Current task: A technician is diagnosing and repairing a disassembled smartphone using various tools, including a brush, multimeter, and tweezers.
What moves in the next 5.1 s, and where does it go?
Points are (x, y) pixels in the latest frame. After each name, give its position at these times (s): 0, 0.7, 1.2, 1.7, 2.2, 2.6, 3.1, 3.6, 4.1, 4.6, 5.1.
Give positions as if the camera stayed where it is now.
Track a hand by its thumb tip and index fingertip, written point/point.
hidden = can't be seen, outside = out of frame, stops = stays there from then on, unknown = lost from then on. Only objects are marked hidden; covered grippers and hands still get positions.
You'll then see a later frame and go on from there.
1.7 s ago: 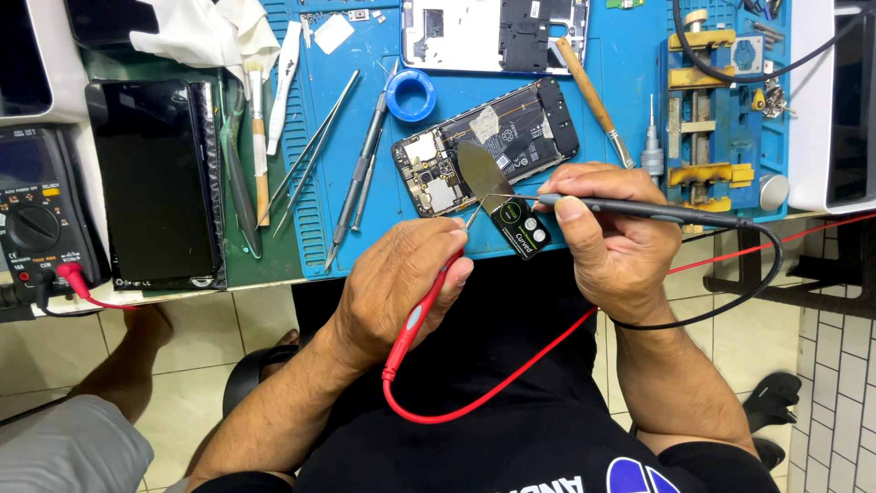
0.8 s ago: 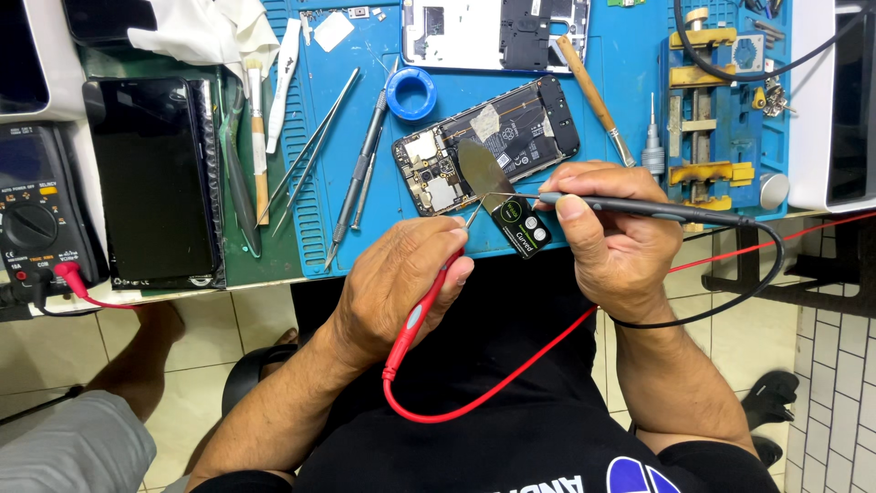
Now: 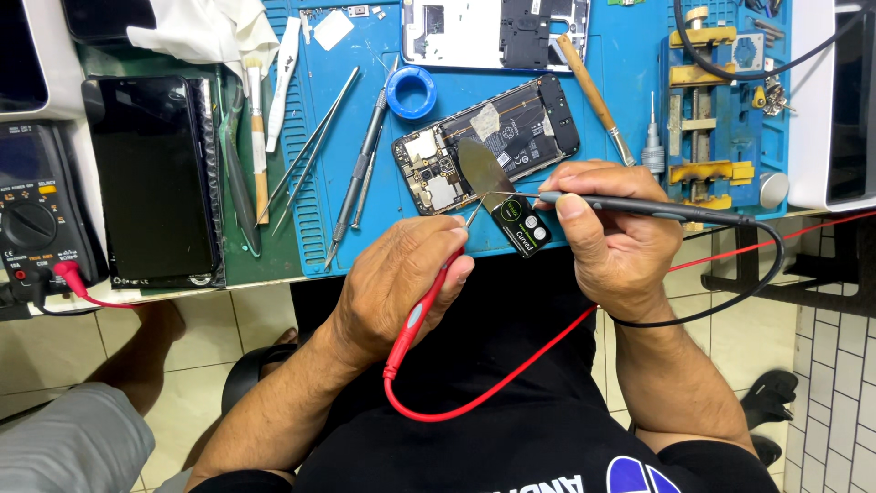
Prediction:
red multimeter probe: (422, 305) (422, 306) (422, 306) (420, 307) (419, 307) (420, 306) (421, 306) (422, 307) (422, 307) (452, 427) (571, 391)
black multimeter probe: (637, 207) (638, 205) (637, 204) (634, 203) (633, 203) (633, 204) (636, 205) (637, 206) (637, 206) (690, 216) (744, 327)
left hand: (469, 266)/(468, 234) (469, 265)/(468, 236) (468, 265)/(468, 237) (469, 264)/(468, 236) (469, 264)/(469, 236) (470, 264)/(470, 235) (469, 264)/(469, 235) (471, 265)/(468, 237) (472, 265)/(469, 237) (498, 384)/(483, 346) (545, 377)/(550, 367)
right hand: (563, 194)/(564, 186) (562, 194)/(563, 186) (564, 194)/(564, 186) (563, 194)/(563, 186) (566, 192)/(566, 186) (561, 194)/(563, 186) (562, 194)/(563, 186) (563, 194)/(564, 186) (563, 194)/(564, 187) (635, 200)/(633, 172) (741, 272)/(733, 222)

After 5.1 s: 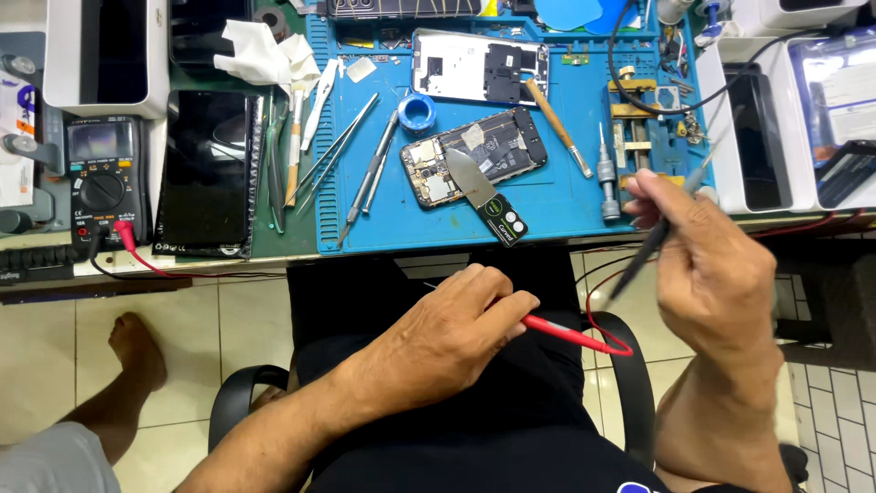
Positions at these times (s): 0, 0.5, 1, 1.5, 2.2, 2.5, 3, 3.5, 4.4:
red multimeter probe: (545, 326) (644, 182) (607, 141) stops
black multimeter probe: (660, 233) (644, 154) (631, 90) stops
long metal tweezers: (338, 147) (338, 147) (338, 147) (338, 147) (338, 147) (338, 147) (338, 147) (350, 114) (325, 121)
metal precision knife: (372, 171) (372, 171) (372, 171) (372, 171) (372, 171) (372, 171) (372, 171) (372, 171) (336, 123)
left hand: (523, 317)/(526, 307) (613, 154)/(616, 144) (581, 109)/(571, 95) (427, 193)/(419, 135) (422, 208)/(403, 140) (427, 204)/(410, 132) (359, 157)/(360, 119) (347, 162)/(357, 145) (303, 153)/(308, 145)
right hand: (666, 220)/(649, 175) (712, 128)/(771, 58) (647, 89)/(666, 64) (483, 219)/(514, 169) (480, 217)/(512, 172) (484, 216)/(516, 163) (513, 147)/(497, 111) (540, 125)/(527, 91) (526, 145)/(526, 109)

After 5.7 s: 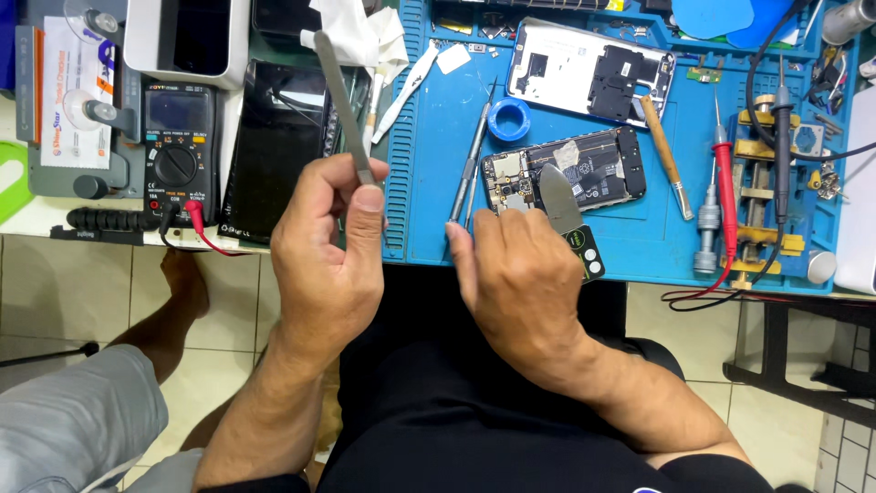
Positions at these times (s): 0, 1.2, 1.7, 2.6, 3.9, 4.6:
long metal tweezers: (349, 123) (308, 201) (419, 266) (457, 261) (432, 92) (416, 89)
opened smartphone with battery: (564, 174) (564, 174) (564, 174) (564, 174) (539, 181) (537, 182)
left hand: (371, 189)/(378, 170) (375, 201)/(358, 181) (454, 258)/(449, 237) (481, 255)/(479, 234) (457, 116)/(458, 119) (446, 102)/(446, 113)
right hand: (452, 226)/(483, 242) (397, 233)/(422, 188) (475, 318)/(481, 301) (523, 247)/(526, 232) (514, 231)/(533, 143) (514, 235)/(525, 143)

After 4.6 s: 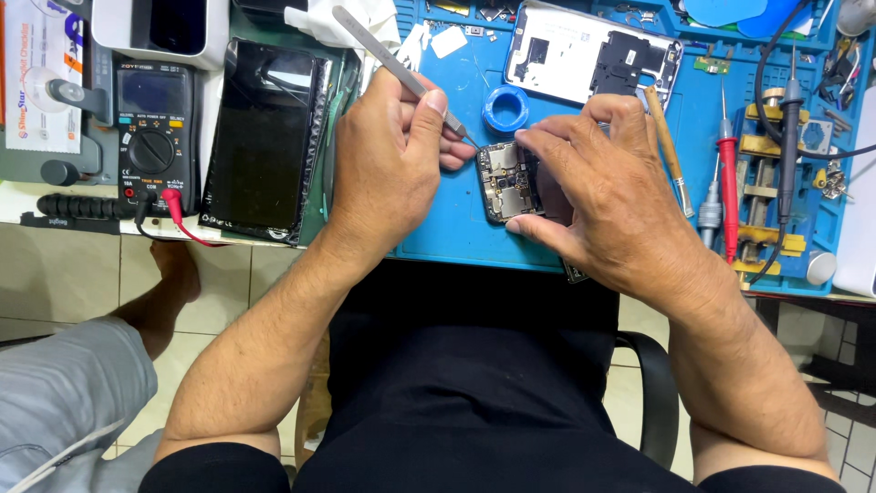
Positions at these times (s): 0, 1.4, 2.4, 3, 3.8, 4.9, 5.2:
long metal tweezers: (404, 77) (397, 70) (500, 187) (506, 189) stops
left hand: (439, 89)/(439, 102) (426, 86)/(429, 103) (498, 201)/(475, 221) stops
right hand: (508, 231)/(522, 135) (503, 229)/(485, 143) (494, 223)/(486, 142) (522, 195)/(543, 197) (517, 204)/(531, 200) (521, 194)/(533, 206) (529, 186)/(542, 206)

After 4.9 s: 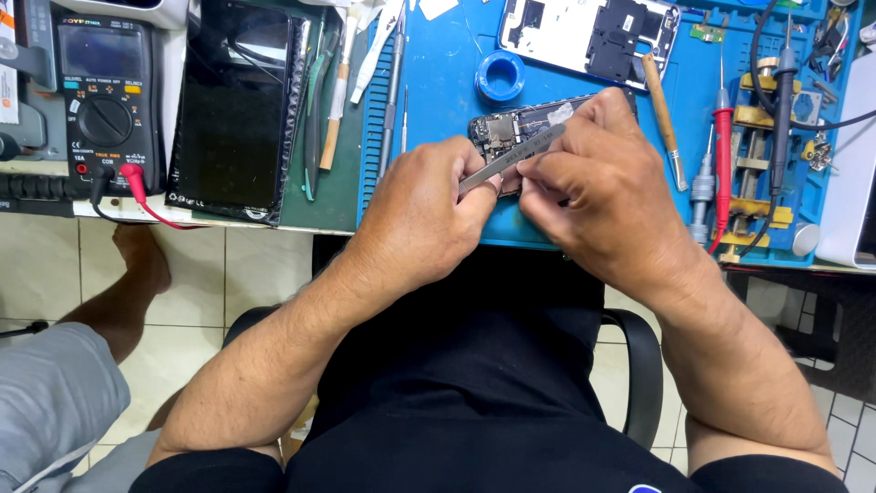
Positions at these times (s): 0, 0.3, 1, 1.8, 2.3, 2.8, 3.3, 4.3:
opened smartphone with battery: (547, 141) (546, 140) (557, 143) (535, 148) (524, 150) (527, 149) (536, 154) (536, 153)
right hand: (519, 168)/(532, 181) (528, 160)/(542, 180) (579, 166)/(561, 159) (534, 125)/(549, 138) (521, 130)/(560, 144) (535, 126)/(567, 151) (537, 118)/(519, 117) (538, 110)/(523, 115)

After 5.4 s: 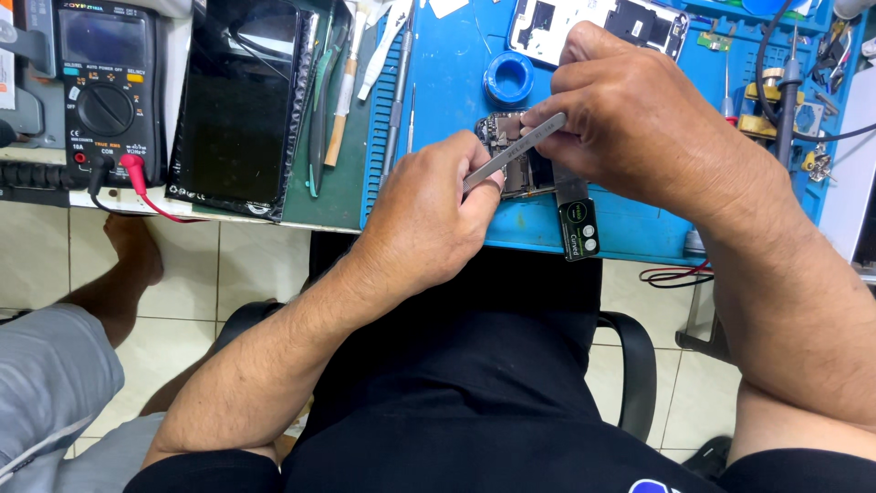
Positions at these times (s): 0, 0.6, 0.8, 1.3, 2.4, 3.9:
long metal tweezers: (512, 152) (511, 155) (509, 152) (511, 141) (506, 127) (500, 167)
opened smartphone with battery: (542, 159) (542, 159) (546, 153) (575, 146) stops
phone motherboard: (511, 151) (511, 151) (511, 148) (510, 138) (509, 128) (522, 130)
left hand: (494, 176)/(485, 190) (491, 178)/(484, 192) (491, 175)/(485, 189) (498, 161)/(483, 183) (497, 150)/(477, 169) (488, 189)/(496, 175)
right hand: (532, 131)/(519, 131) (534, 133)/(523, 121) (556, 115)/(544, 113) (620, 121)/(614, 107) (571, 172)/(567, 165) (606, 220)/(608, 206)

